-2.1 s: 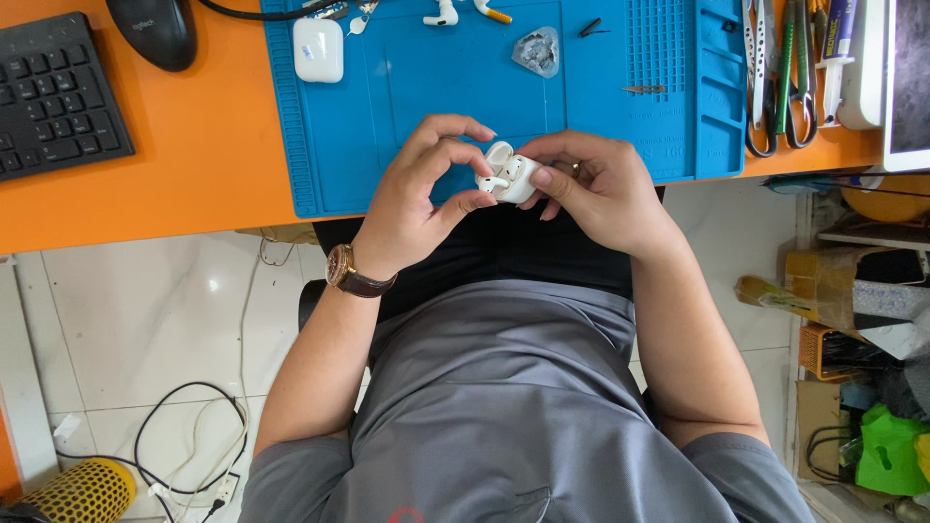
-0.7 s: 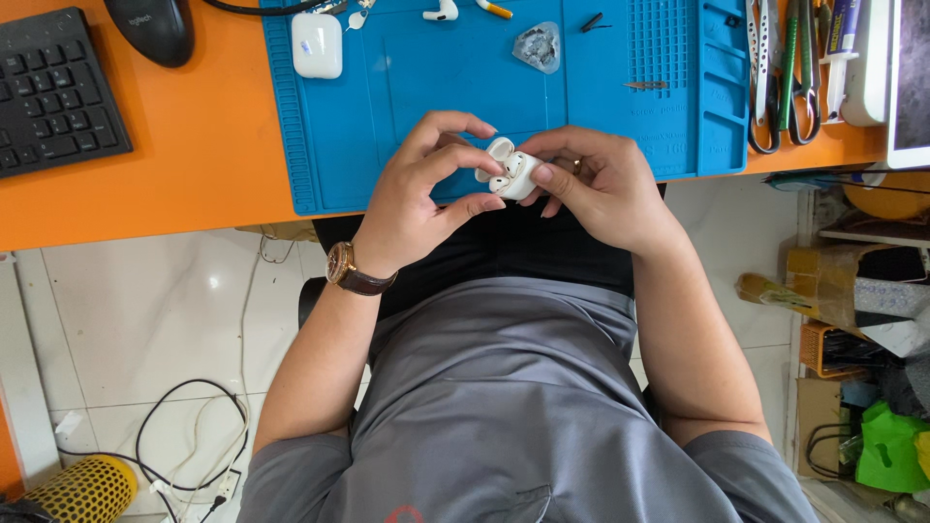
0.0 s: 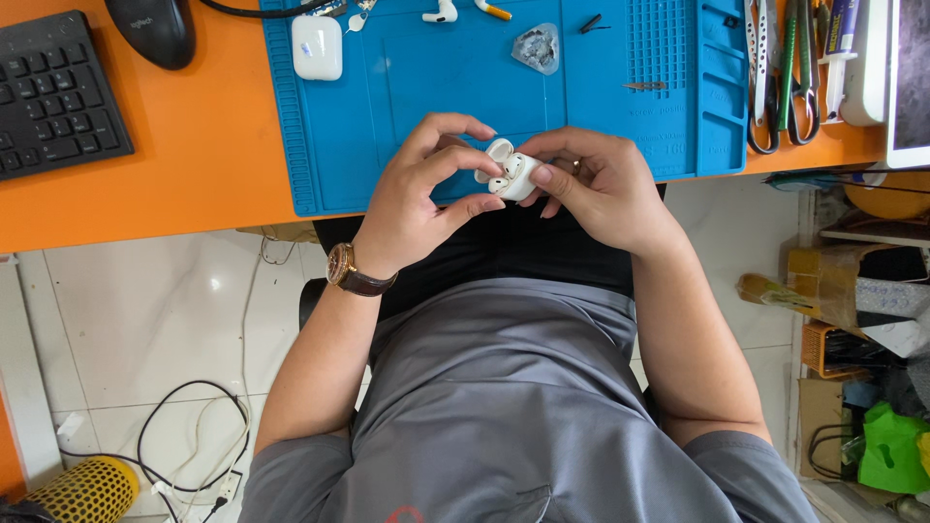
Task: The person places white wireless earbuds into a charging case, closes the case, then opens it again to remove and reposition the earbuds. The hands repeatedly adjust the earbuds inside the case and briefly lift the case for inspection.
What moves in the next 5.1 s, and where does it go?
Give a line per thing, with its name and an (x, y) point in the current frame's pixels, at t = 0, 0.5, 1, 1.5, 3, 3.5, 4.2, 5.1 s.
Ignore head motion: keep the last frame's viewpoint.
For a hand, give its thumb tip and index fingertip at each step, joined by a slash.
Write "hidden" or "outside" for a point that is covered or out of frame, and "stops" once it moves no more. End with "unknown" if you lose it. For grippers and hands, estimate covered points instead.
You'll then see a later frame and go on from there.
left hand: (502, 195)/(499, 171) (502, 196)/(500, 175) (492, 183)/(486, 167) (487, 179)/(482, 162) (500, 198)/(494, 160) (498, 196)/(500, 164) (501, 195)/(501, 166) (493, 193)/(481, 170)

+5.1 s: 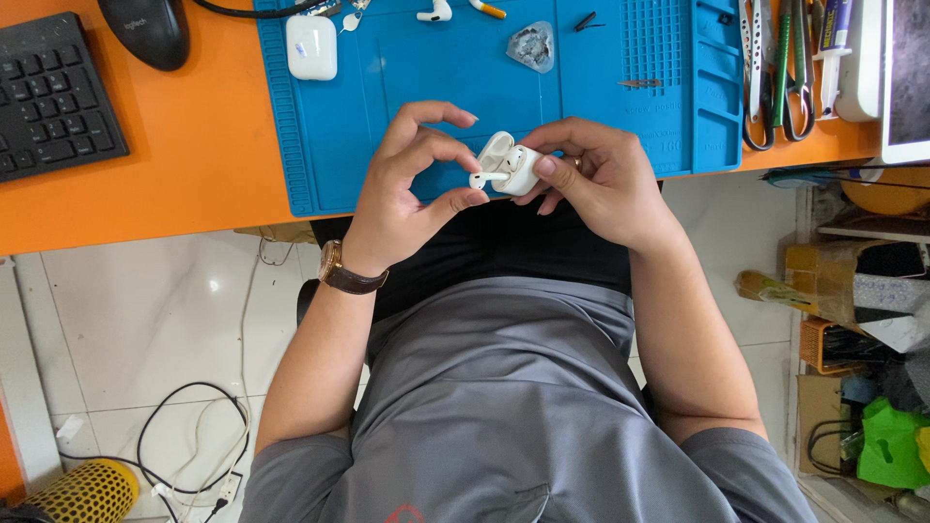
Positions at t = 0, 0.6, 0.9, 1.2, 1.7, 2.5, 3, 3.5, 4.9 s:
left hand: (489, 191)/(477, 169) (490, 192)/(478, 170) (491, 192)/(480, 169) (490, 192)/(480, 169) (494, 196)/(495, 164) (495, 193)/(498, 166) (496, 191)/(499, 169) (495, 191)/(495, 171) (485, 180)/(479, 161)

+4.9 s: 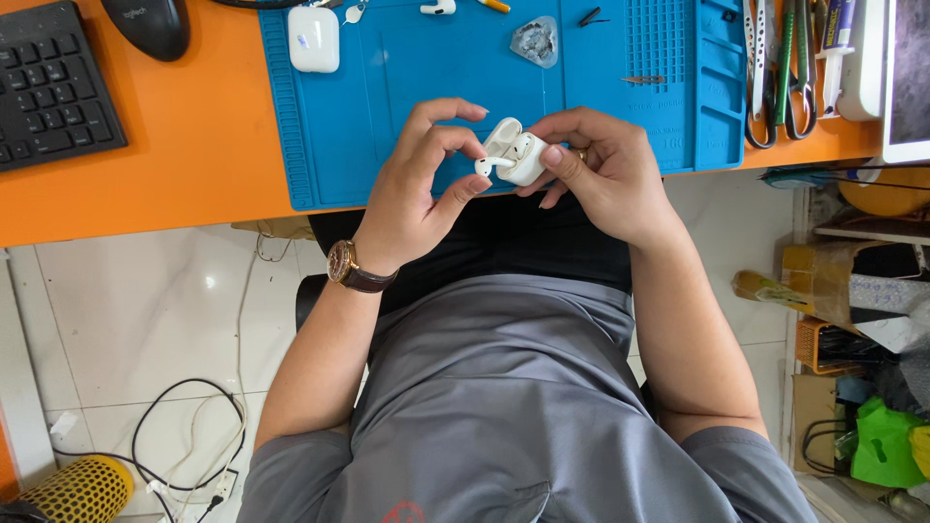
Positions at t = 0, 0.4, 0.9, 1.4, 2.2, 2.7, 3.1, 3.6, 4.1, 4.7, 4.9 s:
white earbud charging case: (519, 157) (519, 157) (521, 158) (516, 147) (493, 150) (482, 148) (486, 152) stops
white wireless earbud: (488, 164) (488, 164) (505, 164) (503, 148) (495, 139) stops
white wireless earbud: (522, 144) (522, 144) (523, 145) (523, 132) (513, 143) (506, 149) (524, 152) (527, 150) (523, 152) (506, 158) (507, 158)
left hand: (488, 175)/(483, 156) (488, 174)/(483, 157) (499, 184)/(503, 147) (502, 180)/(484, 110) (496, 175)/(477, 99) (478, 165)/(491, 107) (472, 164)/(491, 111) stops
right hand: (543, 148)/(527, 135) (542, 148)/(526, 135) (542, 148)/(527, 135) (546, 140)/(529, 127) (505, 160)/(508, 130) (513, 160)/(515, 128) (528, 165)/(527, 144) (531, 161)/(532, 138) (527, 165)/(529, 141) (515, 163)/(512, 137) (515, 166)/(511, 137)

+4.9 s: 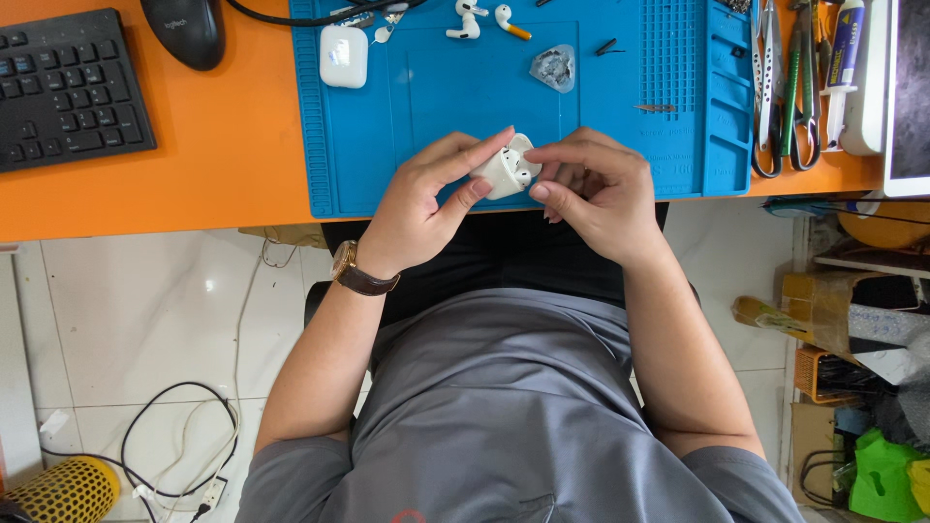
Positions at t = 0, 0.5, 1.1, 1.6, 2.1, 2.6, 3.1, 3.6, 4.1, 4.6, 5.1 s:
white wireless earbud: (523, 176) (522, 178) (523, 177) (521, 184) (522, 178) (525, 181) (533, 173) (531, 172) (522, 177) (521, 176) (519, 157)
left hand: (490, 183)/(509, 134) (490, 183)/(509, 135) (490, 183)/(509, 137) (492, 181)/(513, 140) (490, 182)/(514, 142) (505, 203)/(514, 146) (507, 207)/(510, 148) (506, 208)/(506, 148) (506, 209)/(508, 149) (508, 210)/(501, 147) (503, 196)/(502, 146)

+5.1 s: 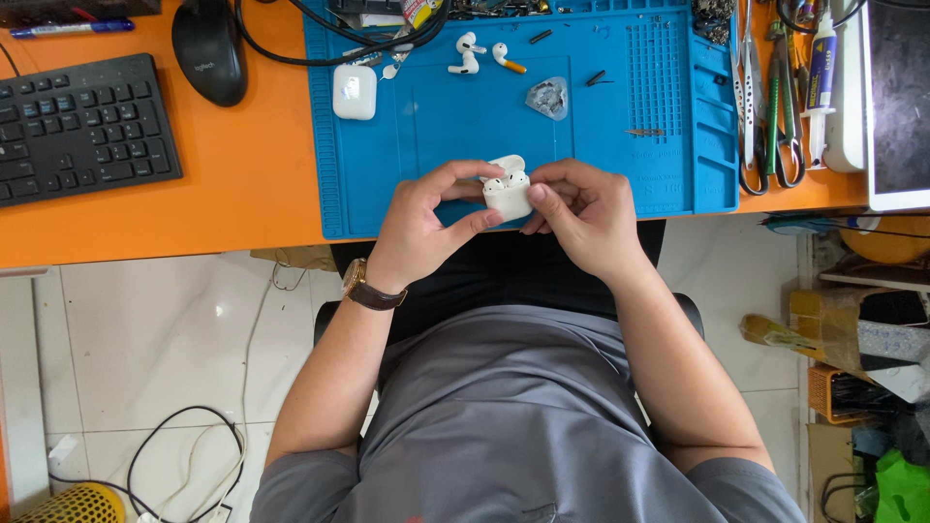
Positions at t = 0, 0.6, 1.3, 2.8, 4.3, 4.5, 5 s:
white wireless earbud: (494, 185) (501, 202) (499, 213) (507, 208) (499, 214) (496, 211) (505, 207)
left hand: (503, 215)/(502, 169) (505, 214)/(508, 187) (504, 222)/(506, 202) (505, 225)/(507, 186) (500, 225)/(503, 202) (497, 222)/(498, 199) (506, 224)/(507, 192)
right hand: (529, 188)/(526, 186) (532, 198)/(524, 183) (534, 199)/(524, 186) (539, 195)/(528, 182) (525, 211)/(523, 184) (528, 209)/(524, 183) (534, 205)/(530, 179)

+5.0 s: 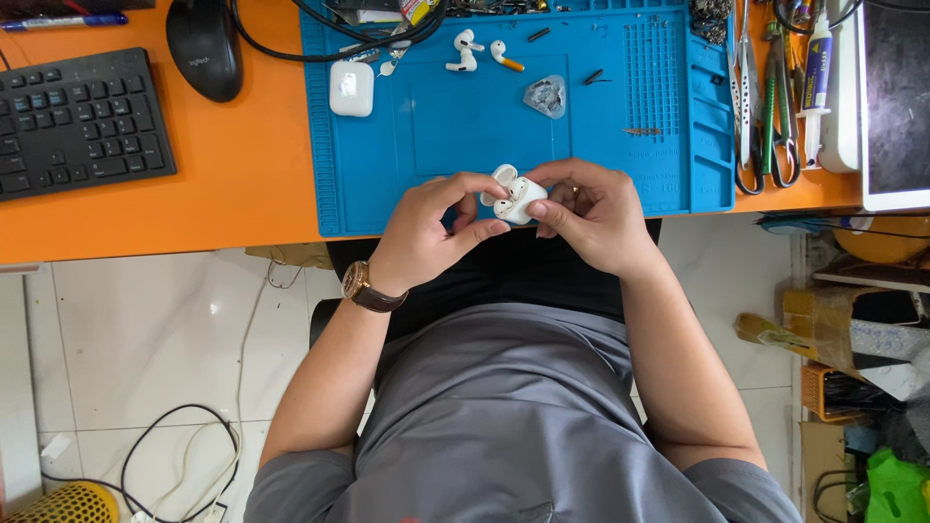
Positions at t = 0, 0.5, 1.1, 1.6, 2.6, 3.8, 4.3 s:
white earbud charging case: (520, 199) (511, 191) (513, 194) (510, 189) (510, 182) (495, 186) (493, 182)
white wireless earbud: (503, 206) (501, 193) (503, 191) (501, 184) (500, 176) (487, 180) (485, 178)
left hand: (504, 224)/(505, 191) (489, 202)/(493, 170) (510, 229)/(501, 168) (505, 215)/(505, 163) (499, 206)/(500, 158) (490, 203)/(484, 150) (486, 207)/(480, 158)
right hand: (532, 205)/(528, 179) (520, 218)/(527, 179) (522, 220)/(526, 189) (525, 214)/(522, 184) (525, 204)/(523, 181) (512, 201)/(508, 187) (621, 54)/(611, 45)

